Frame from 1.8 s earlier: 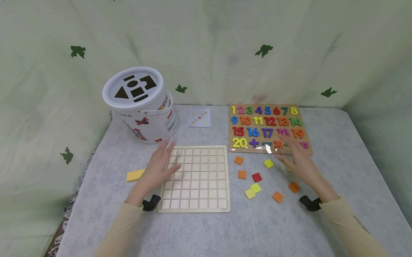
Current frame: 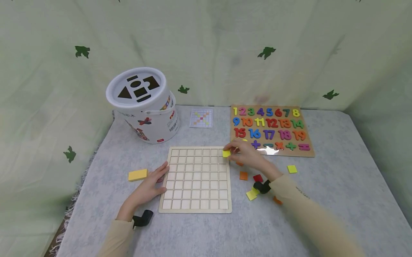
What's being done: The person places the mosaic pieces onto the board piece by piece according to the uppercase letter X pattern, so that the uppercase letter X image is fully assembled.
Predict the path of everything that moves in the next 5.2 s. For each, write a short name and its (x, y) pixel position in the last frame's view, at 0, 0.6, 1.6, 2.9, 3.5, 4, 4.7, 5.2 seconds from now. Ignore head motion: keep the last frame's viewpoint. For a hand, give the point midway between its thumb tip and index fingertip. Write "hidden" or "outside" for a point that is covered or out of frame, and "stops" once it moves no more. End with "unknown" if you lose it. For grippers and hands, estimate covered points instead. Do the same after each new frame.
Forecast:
yellow square tile: (227, 153) (186, 155) (182, 160) stops
orange square tile: (240, 163) (240, 163) hidden (231, 159) (215, 159) stops
right hand: (219, 155) (180, 156) (201, 150) (223, 160) (208, 160) (213, 157) (250, 181) (250, 191)

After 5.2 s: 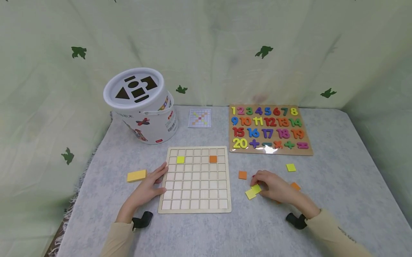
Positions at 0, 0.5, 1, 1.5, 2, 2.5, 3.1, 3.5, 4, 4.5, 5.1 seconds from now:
yellow square tile: (256, 188) (247, 180) (214, 168) (192, 167) (188, 167) stops
orange square tile: (243, 175) (243, 175) (243, 175) (243, 175) (243, 175) (243, 175) (243, 175) (242, 175) (232, 170) (210, 166) (204, 166)
right hand: (250, 190) (240, 182) (207, 169) (185, 167) (182, 168) (197, 162) (235, 171) (236, 177) (226, 171) (204, 166) (198, 167)

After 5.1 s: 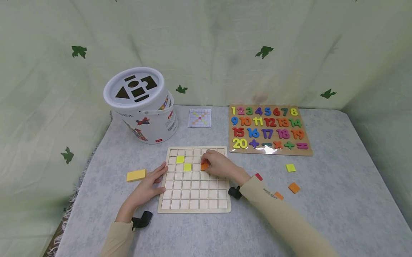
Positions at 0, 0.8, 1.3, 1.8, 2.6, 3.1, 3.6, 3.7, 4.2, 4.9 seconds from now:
red square tile: (259, 176) (259, 176) (257, 177) (238, 172) (197, 174) stops
right hand: (197, 167) (245, 170) (250, 178) (230, 174) (190, 175) (194, 173) (241, 169) (248, 170) (267, 188) (267, 197)

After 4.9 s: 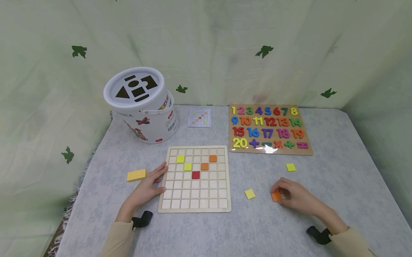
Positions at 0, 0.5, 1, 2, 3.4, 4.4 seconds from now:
orange square tile: (276, 196) (249, 184) (207, 177) (186, 184) stops
yellow square tile: (250, 193) (250, 193) (250, 193) (250, 193) (244, 191) (205, 183)
right hand: (268, 197) (241, 186) (200, 178) (180, 184) (238, 191) (200, 184)

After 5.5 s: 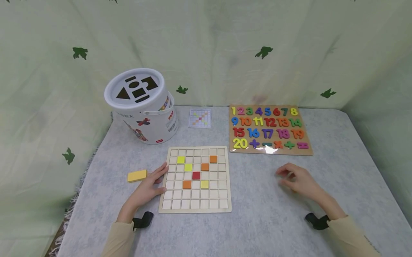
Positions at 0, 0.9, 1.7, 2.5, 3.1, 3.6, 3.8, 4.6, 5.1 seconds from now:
orange square tile: hidden (285, 185) (210, 179) (179, 192) stops
yellow square tile: (291, 167) (291, 167) (291, 167) (291, 167) (291, 167) (291, 167) (291, 167) (261, 170) (217, 190)
right hand: (271, 178) (279, 185) (204, 180) (173, 194) (182, 187) (248, 169) (269, 167) (252, 172) (210, 191)

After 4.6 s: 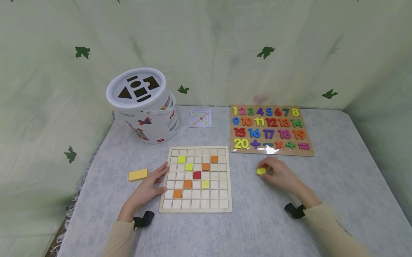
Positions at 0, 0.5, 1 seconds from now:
yellow square tile: (261, 171) (217, 190) hidden
right hand: (253, 173) (210, 191) unknown

